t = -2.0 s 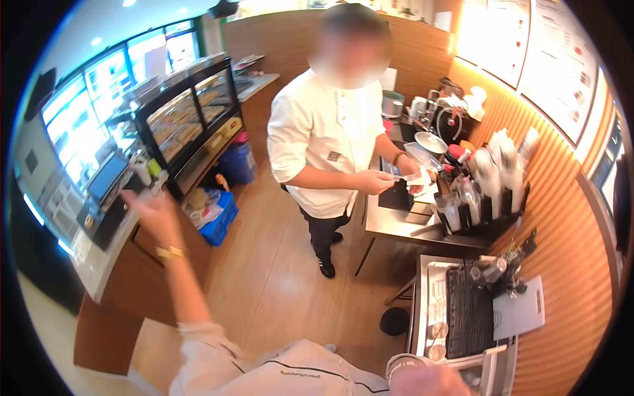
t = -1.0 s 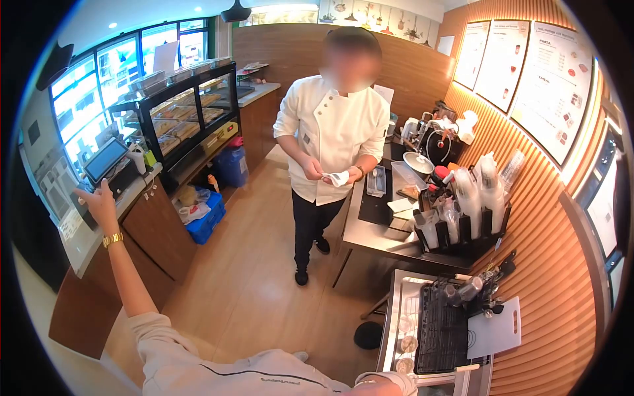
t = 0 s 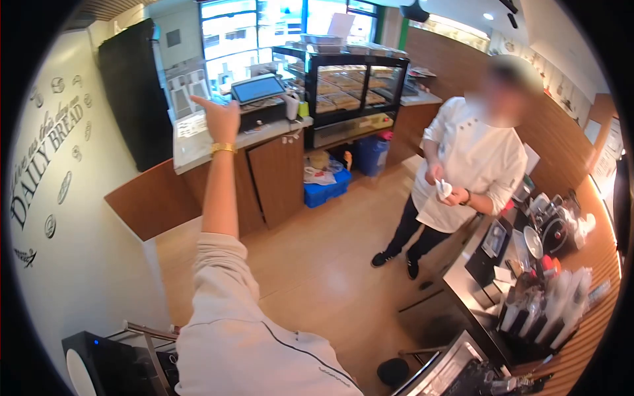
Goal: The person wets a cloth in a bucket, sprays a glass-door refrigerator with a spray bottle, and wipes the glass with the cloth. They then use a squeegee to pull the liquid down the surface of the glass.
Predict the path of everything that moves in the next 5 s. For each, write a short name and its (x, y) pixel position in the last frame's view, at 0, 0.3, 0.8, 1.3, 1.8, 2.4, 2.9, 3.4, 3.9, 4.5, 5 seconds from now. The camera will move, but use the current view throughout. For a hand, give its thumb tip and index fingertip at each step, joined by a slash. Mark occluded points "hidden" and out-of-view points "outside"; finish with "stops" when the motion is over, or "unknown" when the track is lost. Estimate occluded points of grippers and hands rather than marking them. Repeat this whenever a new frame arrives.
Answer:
round black bucket lid: (393, 372) (393, 372) (393, 372) (393, 372) (393, 372) (393, 372) (391, 371) (412, 394) outside stops
left hand: (233, 103)/(190, 100) (231, 105)/(187, 103) (239, 106)/(197, 102) (241, 122)/(213, 108) (325, 355)/(312, 346) (358, 361)/(362, 354) (391, 368)/(395, 359) (391, 368)/(399, 368) (385, 374)/(389, 375) (386, 374)/(387, 372) (397, 371)/(397, 375)
right hand: (340, 377)/(341, 377) (353, 378)/(350, 382) (347, 383)/(346, 385) (353, 387)/(349, 387) (311, 384)/(308, 389) (357, 378)/(353, 379) (392, 377)/(390, 381) outside outside outside (386, 375)/(389, 375)

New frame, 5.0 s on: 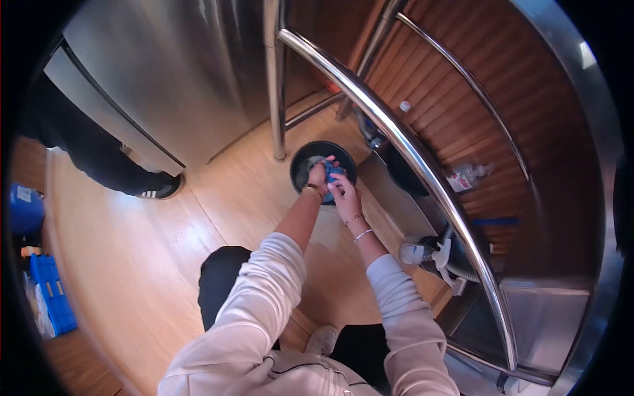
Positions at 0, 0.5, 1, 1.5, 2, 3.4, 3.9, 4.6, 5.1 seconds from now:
blue cloth: (334, 173) (324, 173) (323, 171) (324, 171) (325, 166) (322, 174) (327, 179) (319, 169) (339, 212)
clear spray bottle with white trigger: (424, 253) (424, 253) (424, 253) (424, 253) (424, 253) (424, 253) (424, 253) (416, 256) (348, 221)
left hand: (326, 159)/(335, 157) (323, 154)/(329, 158) (315, 161)/(317, 162) (314, 154)/(314, 165) (322, 152)/(331, 152) (328, 167)/(319, 169) (333, 169)/(326, 175) (326, 182)/(328, 169) (351, 233)/(345, 213)
right hand: (336, 187)/(337, 179) (329, 175)/(329, 167) (333, 180)/(335, 173) (319, 179)/(326, 176) (330, 176)/(331, 172) (408, 261)/(407, 255) (421, 277)/(417, 279) (425, 245)/(432, 246) (386, 200)/(394, 175)

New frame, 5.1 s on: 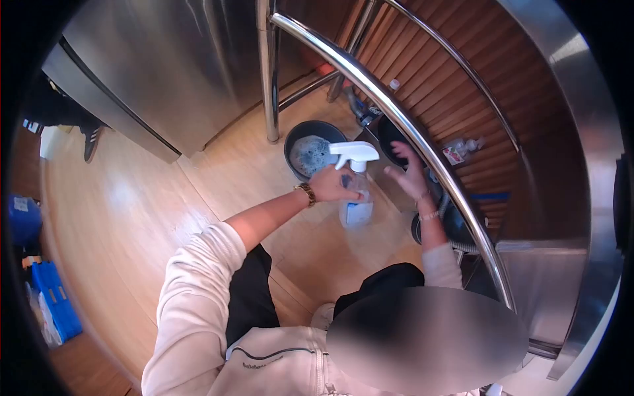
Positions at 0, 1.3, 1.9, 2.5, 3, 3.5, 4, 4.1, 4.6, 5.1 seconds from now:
blue cloth: (346, 181) (296, 153) (308, 168) (320, 159) hidden hidden hidden hidden hidden hidden
clear spray bottle with white trigger: (356, 188) (315, 159) (325, 171) (344, 162) hidden hidden hidden hidden hidden hidden
white squeegee: hidden hidden hidden (404, 239) outside hidden hidden hidden hidden hidden
left hand: (359, 199)/(350, 183) (316, 167)/(308, 159) (329, 185)/(320, 167) (350, 179)/(328, 155) unknown
right hand: (388, 170)/(395, 146) (426, 254)/(423, 253) (474, 269)/(472, 265) (401, 230)/(395, 231) outside unknown

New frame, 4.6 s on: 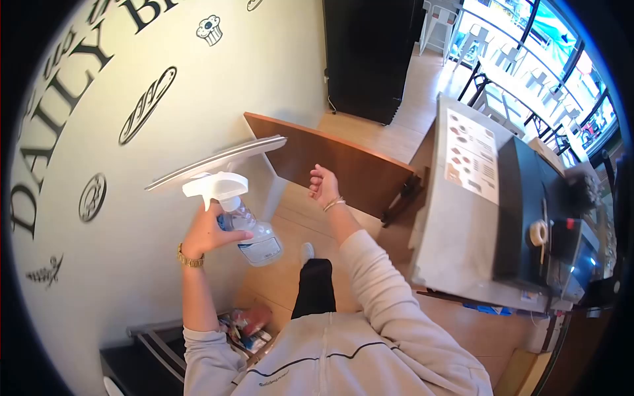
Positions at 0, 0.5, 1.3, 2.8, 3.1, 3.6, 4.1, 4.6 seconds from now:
blue cloth: (224, 222) (260, 62) hidden hidden hidden hidden (494, 52) (503, 57)
clear spray bottle with white trigger: (246, 226) (274, 67) (413, 31) hidden (489, 66) (490, 56) (497, 53) (507, 60)
white squeegee: (216, 167) (272, 38) (421, 23) hidden (496, 64) (487, 49) (484, 44) (491, 42)
wooden swing gate: (332, 166) (353, 167) (375, 129) hidden hidden (340, 143) stops
left hand: (246, 241)/(239, 206) (269, 72)/(274, 59) (408, 32)/(418, 30) unknown
right hand: (315, 165)/(314, 173) (342, 131)/(339, 145) (393, 109)/(376, 110) unknown

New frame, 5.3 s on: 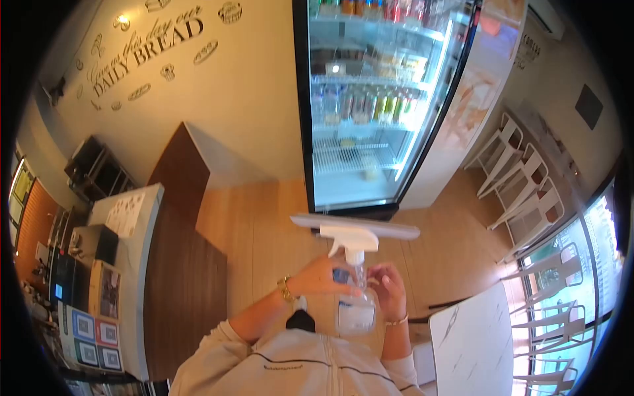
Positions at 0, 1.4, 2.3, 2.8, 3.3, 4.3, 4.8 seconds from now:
blue cloth: (340, 275) (286, 274) (348, 268) (378, 263) (423, 302) (294, 208) (282, 188)
clear spray bottle with white trigger: (355, 287) (363, 289) (354, 241) (457, 317) (471, 333) (414, 46) (381, 20)
white squeegee: (355, 230) (285, 253) (319, 233) (392, 261) (433, 275) (276, 179) (265, 162)
left hand: (355, 297)/(355, 282) (292, 275)/(298, 275) (321, 236)/(320, 231) (385, 273)/(382, 268) (433, 291)/(432, 291) (291, 187)/(290, 189) (275, 167)/(278, 172)
right hand: (374, 285)/(371, 267) (364, 287)/(364, 260) (352, 241)/(357, 228) (465, 312)/(470, 313) (473, 328)/(484, 325) (410, 7)/(407, 8) outside

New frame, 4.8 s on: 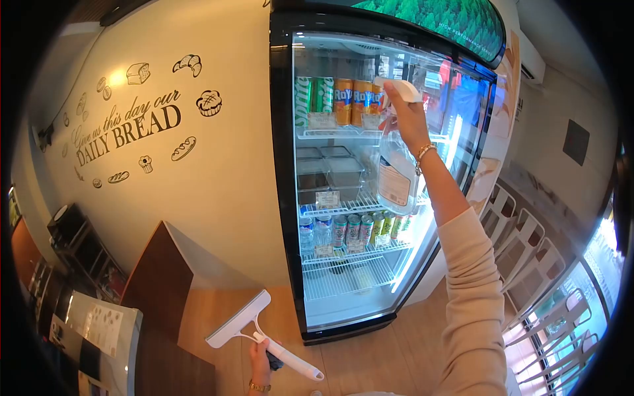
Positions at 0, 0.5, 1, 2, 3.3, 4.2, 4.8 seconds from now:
blue cloth: (274, 361) (280, 353) (280, 352) hidden (287, 349) (295, 345) (299, 347)
clear spray bottle with white trigger: (397, 156) (400, 147) (396, 144) (342, 336) (416, 142) (463, 153) (453, 186)
white squeegee: (252, 332) (258, 322) (259, 321) (313, 306) (272, 326) (277, 323) (283, 325)
left hand: (264, 339)/(269, 342) (271, 332)/(275, 333) (272, 331)/(277, 333) (319, 321)/(320, 302) (278, 331)/(289, 332) (283, 327)/(294, 330) (289, 328)/(299, 333)
right hand: (388, 84)/(383, 89) (381, 79)/(378, 86) (371, 77)/(371, 89) (324, 313)/(327, 300) (393, 78)/(395, 82) (456, 92)/(457, 96) (454, 134)/(451, 134)

